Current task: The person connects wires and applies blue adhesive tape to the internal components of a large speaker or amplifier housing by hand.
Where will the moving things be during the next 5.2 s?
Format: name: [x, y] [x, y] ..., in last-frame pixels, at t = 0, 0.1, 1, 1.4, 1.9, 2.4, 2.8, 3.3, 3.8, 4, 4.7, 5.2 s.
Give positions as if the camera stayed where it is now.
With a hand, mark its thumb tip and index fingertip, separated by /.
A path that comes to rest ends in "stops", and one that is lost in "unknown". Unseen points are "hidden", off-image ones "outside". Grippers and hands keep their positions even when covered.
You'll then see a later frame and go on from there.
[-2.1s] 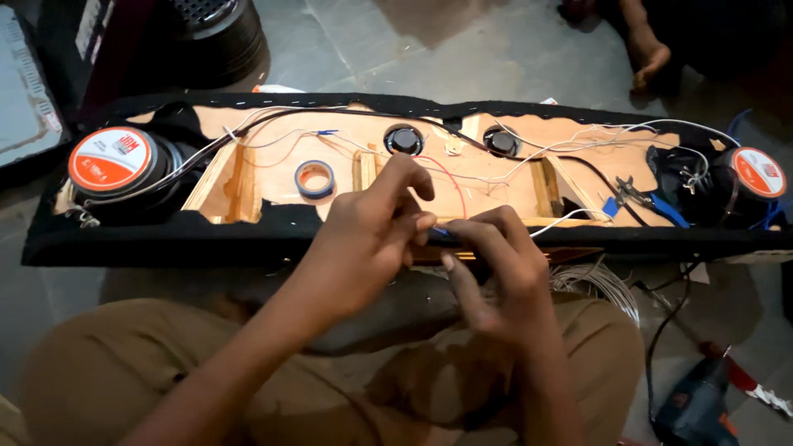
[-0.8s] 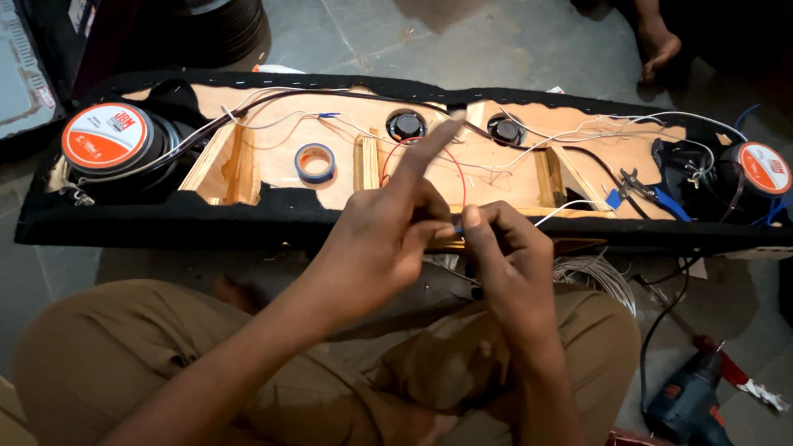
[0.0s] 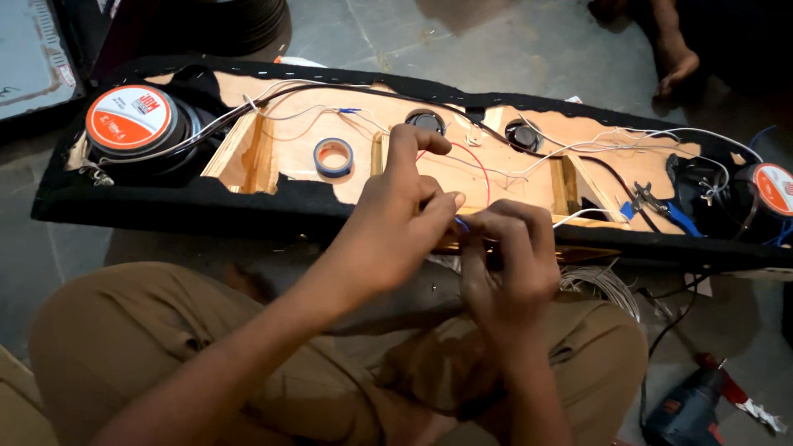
roll of blue tape: [332, 157] [332, 157] [332, 157] [332, 157] [337, 156] [475, 154] [533, 207] [449, 155] hidden hidden hidden [271, 164]
white speaker wire spliced to red and black leads: [461, 224] [457, 225] [460, 229] [459, 213] [492, 203] [523, 203] [571, 218] [495, 220] [504, 173] [506, 161] [615, 194] [546, 161]
strip of blue tape: hidden hidden hidden hidden hidden hidden hidden hidden hidden hidden [701, 200] [654, 192]
left hand: [451, 194]/[435, 151] [450, 193]/[431, 150] [439, 227]/[500, 132] [439, 202]/[455, 124] [319, 167]/[323, 149] [461, 185]/[457, 155] [514, 269]/[521, 210] [440, 211]/[455, 176] [460, 225]/[438, 173] [446, 131]/[417, 93] [385, 132]/[377, 125] [454, 158]/[461, 153]
right hand: [467, 224]/[479, 217] [469, 225]/[474, 218] [470, 230]/[474, 215] [476, 217]/[485, 216] [497, 209]/[503, 203] [509, 195]/[550, 157] [563, 198]/[588, 184] [534, 227]/[556, 215] [439, 215]/[423, 208] [405, 176]/[393, 170] [739, 179]/[695, 192] [674, 168]/[637, 182]

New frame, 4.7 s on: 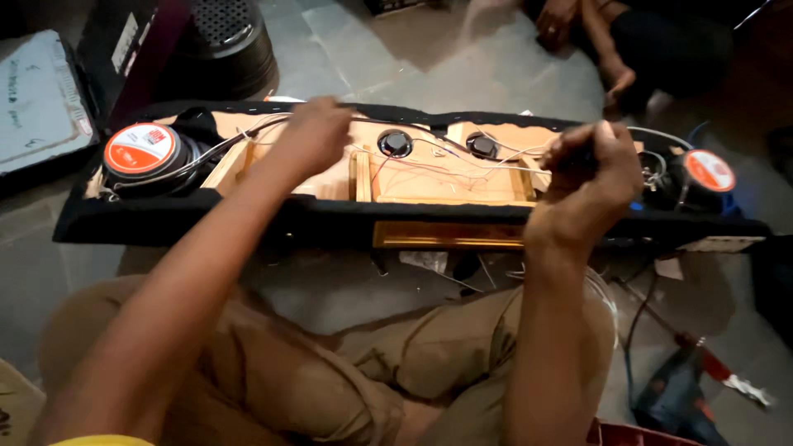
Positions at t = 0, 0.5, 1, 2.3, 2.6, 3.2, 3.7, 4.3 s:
white speaker wire spliced to red and black leads: [520, 159] [486, 150] [450, 135] [424, 192] [419, 191] [413, 181] [422, 179] [407, 206]
strip of blue tape: [582, 155] [551, 154] [523, 154] [446, 172] [430, 169] [408, 168] [420, 171] [401, 208]
left hand: [350, 139]/[343, 134] [415, 159]/[421, 155] [405, 144]/[404, 133] [407, 208]/[419, 152] [394, 199]/[413, 136] [397, 187]/[405, 128] [401, 212]/[405, 193] [392, 216]/[402, 209]
right hand: [605, 134]/[576, 149] [574, 139]/[549, 154] [506, 148]/[504, 146] [455, 168]/[446, 147] [441, 163]/[497, 100] [428, 169]/[482, 100] [439, 172]/[506, 108] [414, 198]/[412, 172]

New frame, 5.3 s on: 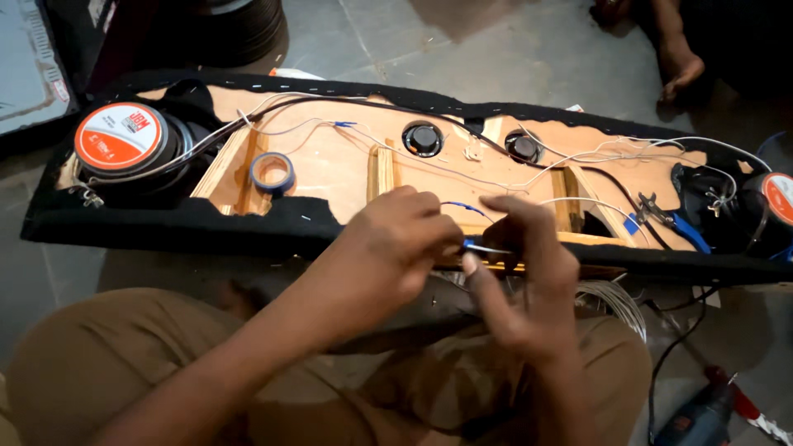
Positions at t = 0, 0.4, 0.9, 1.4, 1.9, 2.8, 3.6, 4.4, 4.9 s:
white speaker wire spliced to red and black leads: [476, 248] [461, 256] [453, 243] [456, 243] [464, 259] [442, 247] [451, 246] [439, 244] [445, 243]
strip of blue tape: [468, 247] [456, 259] [452, 243] [454, 244] [457, 264] [442, 246] stops
left hand: [446, 250]/[456, 244] [440, 259]/[451, 257] [438, 245]/[436, 239] [434, 265]/[450, 235] [440, 260]/[438, 270] [396, 262]/[416, 247] [421, 227]/[408, 220] [413, 244]/[411, 231] [413, 249]/[428, 233]
right hand: [473, 249]/[492, 201] [463, 253]/[468, 224] [466, 236]/[472, 237] [468, 230]/[464, 235] [473, 271]/[497, 227] [459, 256]/[462, 253] [458, 265]/[461, 242] [457, 250]/[464, 239] [455, 255]/[460, 239]

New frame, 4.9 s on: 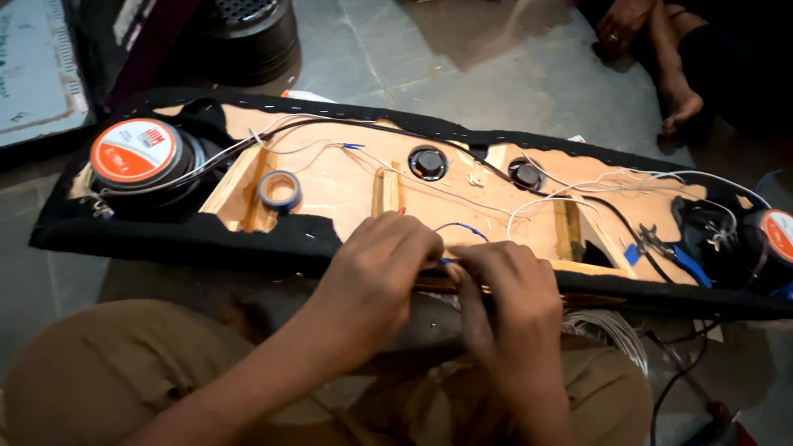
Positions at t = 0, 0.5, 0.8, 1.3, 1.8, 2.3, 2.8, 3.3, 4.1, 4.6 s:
roll of blue tape: [279, 191] [279, 191] [279, 191] [279, 191] [279, 191] [279, 191] [279, 191] [303, 200] [458, 183] [453, 184]
white speaker wire spliced to red and black leads: [446, 261] [456, 260] [456, 260] [462, 278] [455, 262] [547, 156] [531, 188] [502, 210] [547, 210] [547, 210]
strip of blue tape: [446, 261] [446, 264] [447, 265] [447, 268] [434, 212] [516, 141] [491, 190] [491, 190] hidden hidden
left hand: [415, 267]/[430, 252] [423, 306]/[429, 274] [430, 306]/[435, 287] [430, 279]/[421, 222] [408, 209]/[417, 205] [488, 148]/[488, 118] [348, 165]/[335, 155] [295, 217]/[291, 195] [462, 211]/[453, 174] [455, 208]/[451, 163]
right hand: [455, 273]/[461, 258] [454, 301]/[452, 280] [455, 305]/[453, 276] [488, 269]/[497, 248] outside outside outside [540, 177]/[538, 182] [471, 207]/[483, 169] [466, 203]/[490, 166]

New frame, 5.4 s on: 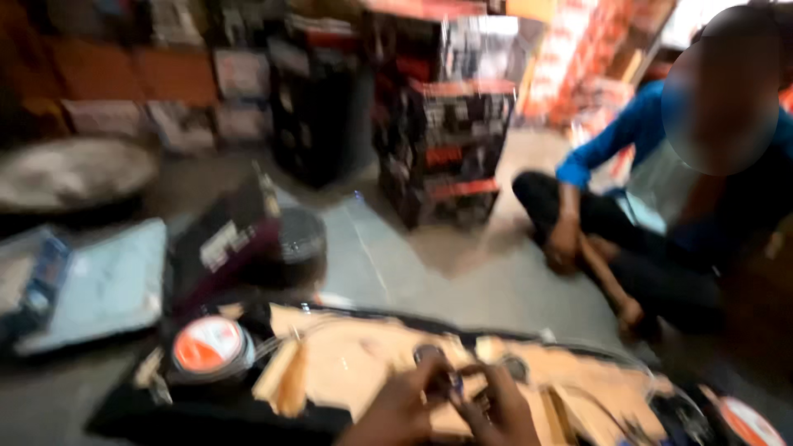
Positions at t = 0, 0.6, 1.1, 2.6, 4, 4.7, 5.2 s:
roll of blue tape: [442, 387] [467, 391] [487, 411] [445, 391] [428, 351] [352, 294] [366, 311]
bundle of black and white wires: [295, 334] [295, 334] [306, 346] [256, 315] [302, 322] [319, 324] [318, 331]
left hand: [451, 401]/[450, 379] [461, 398]/[461, 372] [280, 364]/[284, 357] [225, 300]/[232, 294] [296, 328]/[303, 323] [314, 324]/[323, 317] [301, 318]/[308, 319]
right hand: [459, 398]/[467, 370] [477, 402]/[483, 374] [486, 414]/[483, 390] [446, 401]/[449, 377] [429, 356]/[441, 324] [361, 287]/[370, 296] [367, 299]/[378, 319]

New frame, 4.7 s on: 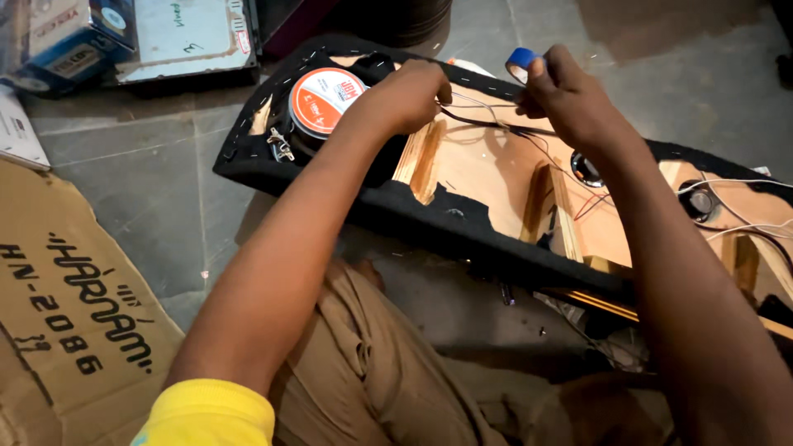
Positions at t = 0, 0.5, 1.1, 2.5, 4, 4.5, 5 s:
roll of blue tape: [523, 66] [529, 98] [532, 93] [653, 215] [633, 223] [641, 224] [648, 222]
left hand: [435, 106]/[449, 99] [425, 93]/[433, 96] [434, 88]/[431, 83] [634, 246]/[663, 178] [611, 258]/[632, 198] [614, 254]/[644, 195] [612, 244]/[638, 197]
right hand: [532, 59]/[533, 80] [531, 83]/[533, 116] [539, 76]/[533, 115] [639, 255]/[712, 210] [641, 267]/[667, 271] [636, 261]/[718, 246] [654, 252]/[732, 257]

